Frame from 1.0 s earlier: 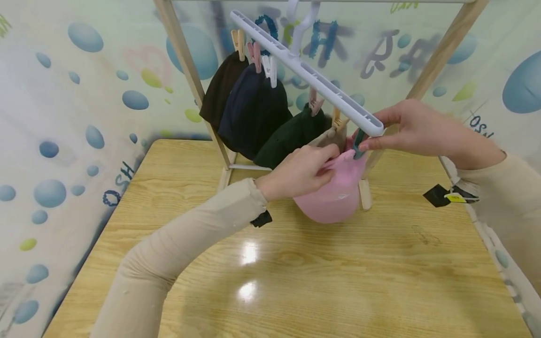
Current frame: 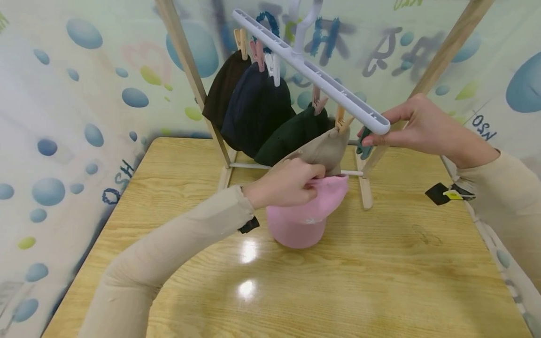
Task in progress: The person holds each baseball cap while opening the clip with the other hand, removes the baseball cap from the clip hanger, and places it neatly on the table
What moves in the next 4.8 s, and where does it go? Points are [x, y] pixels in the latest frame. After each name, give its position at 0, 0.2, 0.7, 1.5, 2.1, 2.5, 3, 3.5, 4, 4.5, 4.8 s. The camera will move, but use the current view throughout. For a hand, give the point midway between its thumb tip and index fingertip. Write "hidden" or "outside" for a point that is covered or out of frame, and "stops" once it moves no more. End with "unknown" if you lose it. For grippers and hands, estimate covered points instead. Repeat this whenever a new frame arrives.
pink baseball cap: [303, 212] [300, 211] [283, 213] [263, 212] [219, 209] [218, 202] [215, 205] [220, 215] [228, 222] stops
white clip hanger: [299, 61] [300, 61] [297, 59] [298, 59] [301, 61] [302, 61] [302, 62] [301, 62] [302, 62] [304, 62] [312, 62]
left hand: [307, 185] [301, 187] [279, 190] [250, 191] [210, 185] [197, 176] [188, 186] [188, 194] [187, 206] [184, 200] [183, 196]
right hand: [363, 143] [364, 143] [367, 139] [366, 135] [372, 137] [374, 136] [374, 133] [374, 133] [373, 132] [374, 133] [378, 135]

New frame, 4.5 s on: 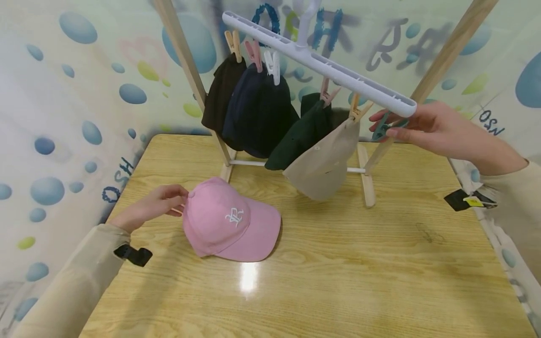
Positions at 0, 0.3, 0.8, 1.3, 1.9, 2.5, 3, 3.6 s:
white clip hanger: [305, 56] [314, 57] [319, 51] [319, 51] [319, 51] [319, 51] [319, 47] [317, 46]
left hand: [184, 199] [183, 195] [181, 191] stops
right hand: [378, 131] [383, 133] [384, 144] [393, 128] [395, 87] [395, 75] [416, 29] [414, 18]

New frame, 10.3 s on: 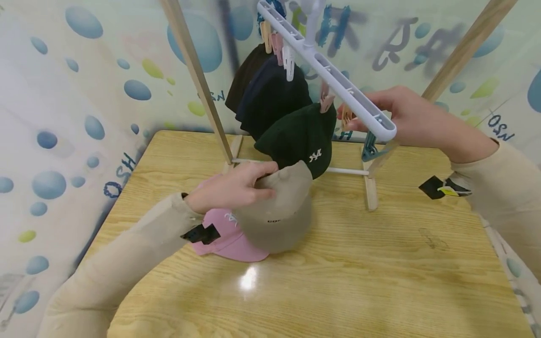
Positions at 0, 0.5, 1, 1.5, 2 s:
beige baseball cap: [276, 209] [255, 226] [250, 219] [246, 223] hidden
left hand: [267, 190] [253, 197] [227, 194] [207, 207] unknown

